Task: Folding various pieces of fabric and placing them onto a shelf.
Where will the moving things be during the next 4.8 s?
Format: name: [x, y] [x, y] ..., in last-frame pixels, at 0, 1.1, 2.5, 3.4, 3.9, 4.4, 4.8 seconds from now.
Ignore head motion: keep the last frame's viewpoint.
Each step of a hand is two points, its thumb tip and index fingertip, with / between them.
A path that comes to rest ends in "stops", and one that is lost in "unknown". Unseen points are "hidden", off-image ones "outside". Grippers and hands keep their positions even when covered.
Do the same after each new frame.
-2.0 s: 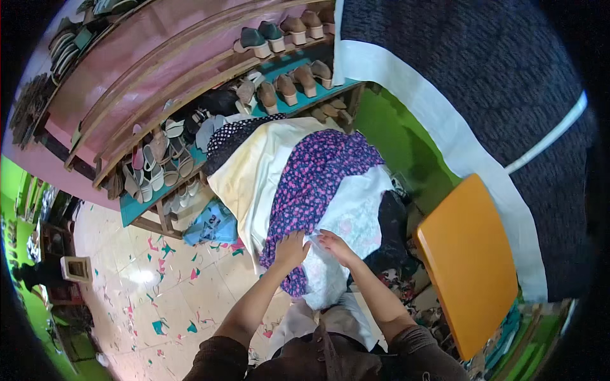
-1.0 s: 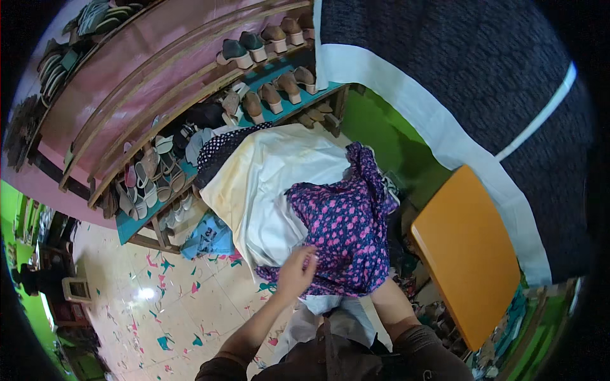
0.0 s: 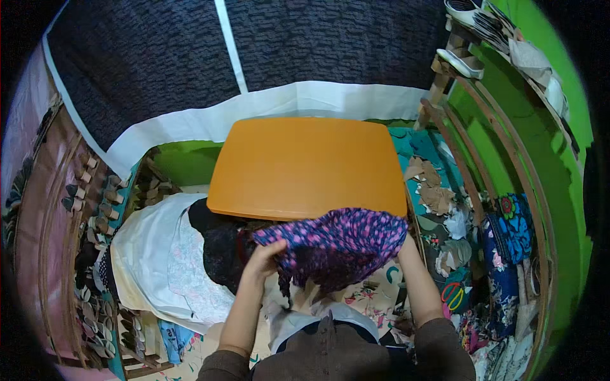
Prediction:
purple floral fabric: [332, 244] [300, 189] [329, 251] [308, 193] [317, 171] [318, 166] [324, 165]
left hand: [283, 242]/[289, 227] [257, 134]/[263, 138] [219, 244]/[225, 247] [204, 157]/[203, 150] [230, 130]/[222, 131] [244, 141]/[229, 138] [316, 176]/[309, 164]
right hand: [387, 199]/[373, 201] [348, 178]/[354, 177] [437, 192]/[431, 191] [413, 139]/[417, 130] [369, 125]/[372, 118] [358, 133]/[366, 122] [331, 168]/[330, 157]

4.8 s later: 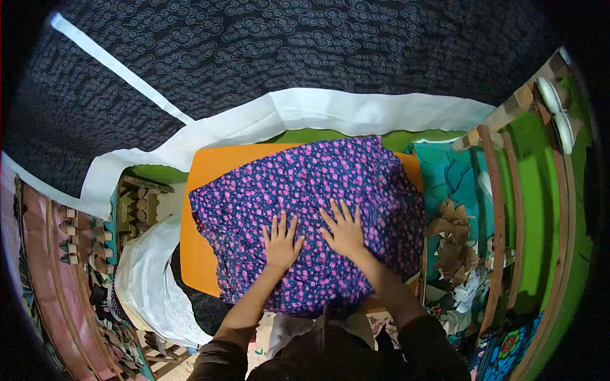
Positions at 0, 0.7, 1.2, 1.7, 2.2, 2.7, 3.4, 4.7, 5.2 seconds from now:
purple floral fabric: [315, 221] [309, 224] [307, 232] [297, 243] [267, 262] [297, 229] [318, 205] [279, 239] [276, 245]
left hand: [303, 237]/[294, 217] [264, 262]/[268, 244] [222, 227]/[237, 211] [214, 247]/[224, 238] [201, 261]/[216, 248] [241, 196]/[246, 185] [260, 225]/[253, 204] [242, 246]/[235, 240] [238, 246]/[238, 240]
right hand: [324, 228]/[325, 209] [303, 263]/[315, 247] [234, 287]/[251, 270] [278, 300]/[279, 286] [322, 319]/[318, 298] [385, 234]/[381, 217] [348, 235]/[358, 218] [335, 216]/[351, 203] [292, 228]/[295, 217]

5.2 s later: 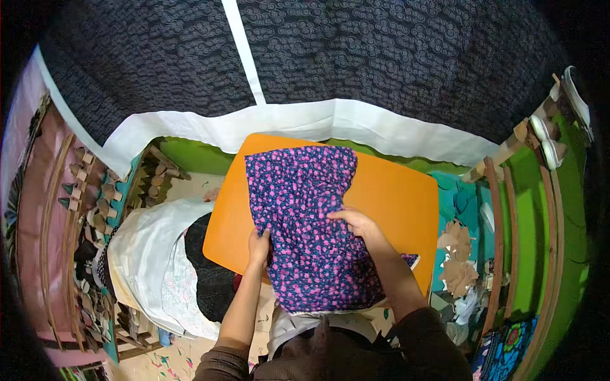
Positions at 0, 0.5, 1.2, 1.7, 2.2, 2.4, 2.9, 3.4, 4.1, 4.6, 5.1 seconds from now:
purple floral fabric: [310, 229] [304, 148] [313, 237] [310, 236] [305, 235] [301, 235] [301, 237] [301, 236] [300, 229] [300, 255] [306, 246]
left hand: [268, 228]/[268, 223] [221, 149]/[222, 140] [272, 275]/[263, 263] [336, 282]/[342, 268] [337, 288]/[343, 273] [338, 287]/[342, 272] [292, 260]/[283, 245] [276, 214]/[269, 211] [262, 248]/[270, 243] [258, 281]/[284, 272] [275, 222]/[266, 210]
right hand: [327, 215]/[327, 209] [371, 116]/[363, 109] [371, 248]/[375, 238] [337, 240]/[364, 223] [344, 240]/[340, 236] [344, 225]/[362, 212] [360, 223]/[369, 217] [325, 221]/[324, 219] [344, 250]/[335, 236] [342, 293]/[316, 280] [341, 250]/[347, 242]

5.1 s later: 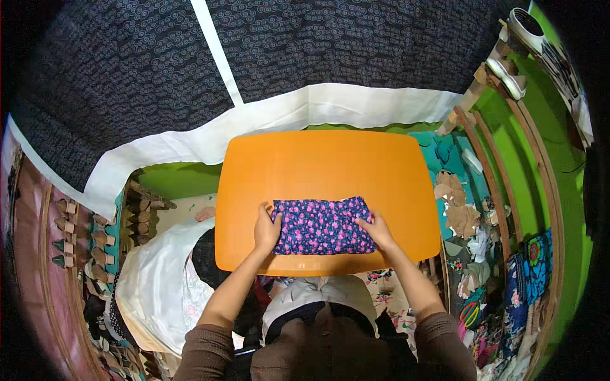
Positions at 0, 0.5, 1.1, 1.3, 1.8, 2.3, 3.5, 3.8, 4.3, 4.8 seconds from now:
purple floral fabric: [322, 227] [324, 232] [316, 222] [321, 223] [349, 231] [464, 314] [529, 276] [529, 271] [542, 253] [546, 255]
left hand: [283, 215]/[270, 206] [308, 240]/[304, 220] [296, 205]/[296, 186] [298, 227]/[276, 218] [330, 239]/[324, 222] [436, 308]/[438, 284] [523, 240]/[521, 237] [524, 240]/[525, 234] [526, 216]/[525, 214] [531, 230]/[532, 225]
right hand: [354, 223]/[355, 215] [341, 229]/[344, 212] [345, 234]/[355, 240] [344, 229]/[351, 226] [353, 241]/[346, 241] [458, 308]/[452, 297] [529, 276]/[526, 266] [530, 275]/[531, 269] [528, 272]/[539, 274] [522, 277]/[528, 266]

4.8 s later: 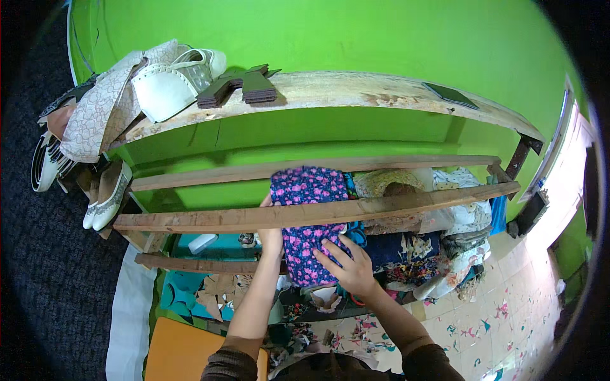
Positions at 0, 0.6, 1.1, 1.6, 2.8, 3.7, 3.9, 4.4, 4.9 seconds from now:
purple floral fabric: [312, 229] [311, 232] [309, 234] [316, 229] [306, 229] [297, 224] stops
left hand: [279, 206]/[275, 195] [286, 208]/[278, 200] [281, 196]/[283, 198] [302, 182]/[299, 182] [304, 283]/[302, 262] outside outside unknown
right hand: [334, 263]/[319, 252] [353, 240]/[351, 221] [318, 198]/[328, 188] [329, 179]/[341, 181] [329, 270]/[319, 254] outside outside unknown

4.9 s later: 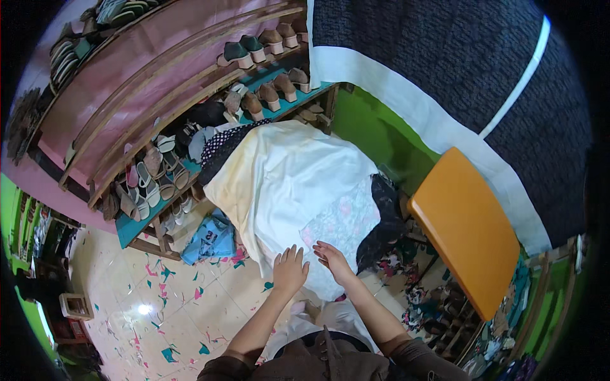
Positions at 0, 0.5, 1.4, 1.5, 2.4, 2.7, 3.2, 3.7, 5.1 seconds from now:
cream-white fabric with dark gray reverse: [278, 183] [278, 183] [311, 203] [315, 209] [431, 319] [472, 329] [463, 326] [423, 323] [413, 293]
left hand: [309, 264]/[301, 249] [316, 219]/[314, 205] [346, 256]/[343, 241] [351, 266]/[345, 247] [457, 341]/[473, 322] [469, 322]/[486, 309] [458, 350]/[466, 342] [447, 341]/[463, 325] [483, 311]/[480, 302]
right hand: [322, 248]/[318, 243] [343, 213]/[337, 214] [353, 198]/[343, 197] [367, 213]/[356, 209] [481, 320]/[471, 313] [511, 322]/[496, 318] [518, 302]/[508, 285] [472, 304]/[467, 297] [415, 311]/[414, 304]

